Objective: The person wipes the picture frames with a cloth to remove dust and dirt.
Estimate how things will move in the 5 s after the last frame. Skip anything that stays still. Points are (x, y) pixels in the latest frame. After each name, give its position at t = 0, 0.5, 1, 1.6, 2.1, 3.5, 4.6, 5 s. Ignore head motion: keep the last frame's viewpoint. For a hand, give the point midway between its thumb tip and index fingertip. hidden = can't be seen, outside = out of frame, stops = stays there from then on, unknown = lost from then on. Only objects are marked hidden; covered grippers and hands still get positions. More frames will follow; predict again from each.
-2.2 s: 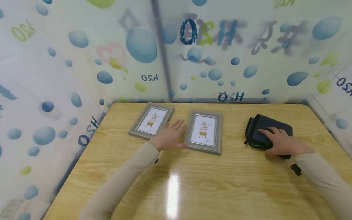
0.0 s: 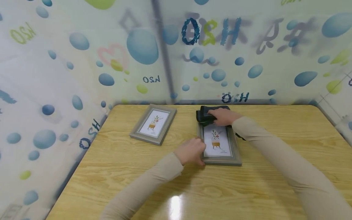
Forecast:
dark folded cleaning cloth: (213, 116) (211, 116) (210, 116) (210, 115) (210, 114) (224, 118) (227, 122) (231, 135)

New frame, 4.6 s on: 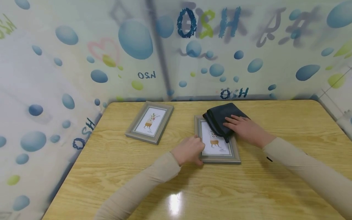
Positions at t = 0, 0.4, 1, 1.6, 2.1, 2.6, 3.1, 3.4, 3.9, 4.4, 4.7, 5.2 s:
dark folded cleaning cloth: (226, 120) (230, 133) (225, 121) (229, 139) (225, 117) (232, 144) (244, 147) (239, 137) (232, 112) (238, 131) (241, 141) (235, 120)
right hand: (228, 127) (230, 144) (228, 132) (234, 149) (228, 127) (237, 158) (236, 155) (233, 141) (226, 114) (231, 135) (233, 145) (230, 123)

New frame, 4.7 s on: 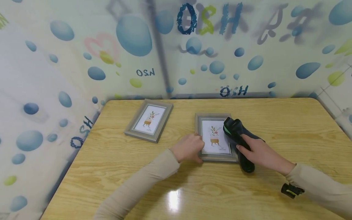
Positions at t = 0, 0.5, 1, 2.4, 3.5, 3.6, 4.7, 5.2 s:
dark folded cleaning cloth: (241, 140) (235, 118) (225, 113) (222, 117) (221, 118) (221, 118) (203, 120) (227, 121)
right hand: (234, 144) (230, 121) (219, 121) (214, 130) (219, 129) (220, 129) (201, 133) (219, 133)

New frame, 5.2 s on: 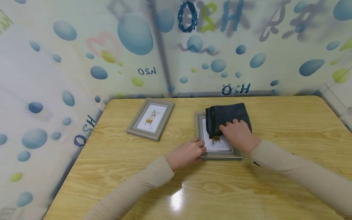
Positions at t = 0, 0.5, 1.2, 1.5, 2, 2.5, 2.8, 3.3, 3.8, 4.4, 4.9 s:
dark folded cleaning cloth: (229, 119) (207, 122) (229, 124) (217, 124) (215, 128) (226, 128) (211, 128) (222, 132) (221, 133) (225, 134) (227, 135)
left hand: (200, 156) (200, 156) (199, 157) (200, 157) (199, 157) (199, 157) (199, 158) (199, 158) (198, 158) (199, 158) (196, 134)
right hand: (221, 131) (203, 133) (222, 137) (210, 136) (212, 142) (216, 142) (205, 140) (220, 146) (214, 146) (221, 150) (224, 150)

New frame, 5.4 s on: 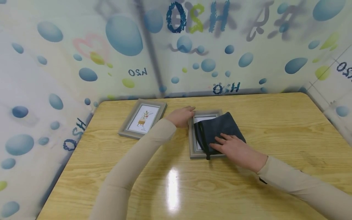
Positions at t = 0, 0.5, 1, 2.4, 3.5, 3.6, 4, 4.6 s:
dark folded cleaning cloth: (219, 133) (208, 134) (224, 133) (198, 142) (199, 149) (198, 148) (218, 145) (217, 146)
right hand: (216, 149) (202, 148) (217, 149) (195, 156) (200, 164) (198, 164) (225, 160) (223, 159)

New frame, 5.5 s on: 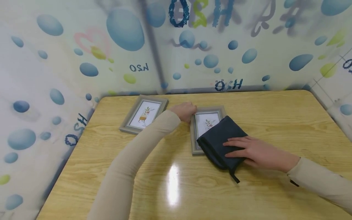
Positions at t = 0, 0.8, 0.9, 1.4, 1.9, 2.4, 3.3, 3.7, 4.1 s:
dark folded cleaning cloth: (223, 143) (219, 139) (217, 138) (206, 143) (202, 142) (201, 126) (201, 123) (201, 141) (198, 135)
left hand: (187, 120) (186, 139) (185, 137) (191, 111) stops
right hand: (230, 159) (222, 151) (219, 151) (207, 158) (197, 155) (194, 136) (192, 134) (194, 153) (188, 148)

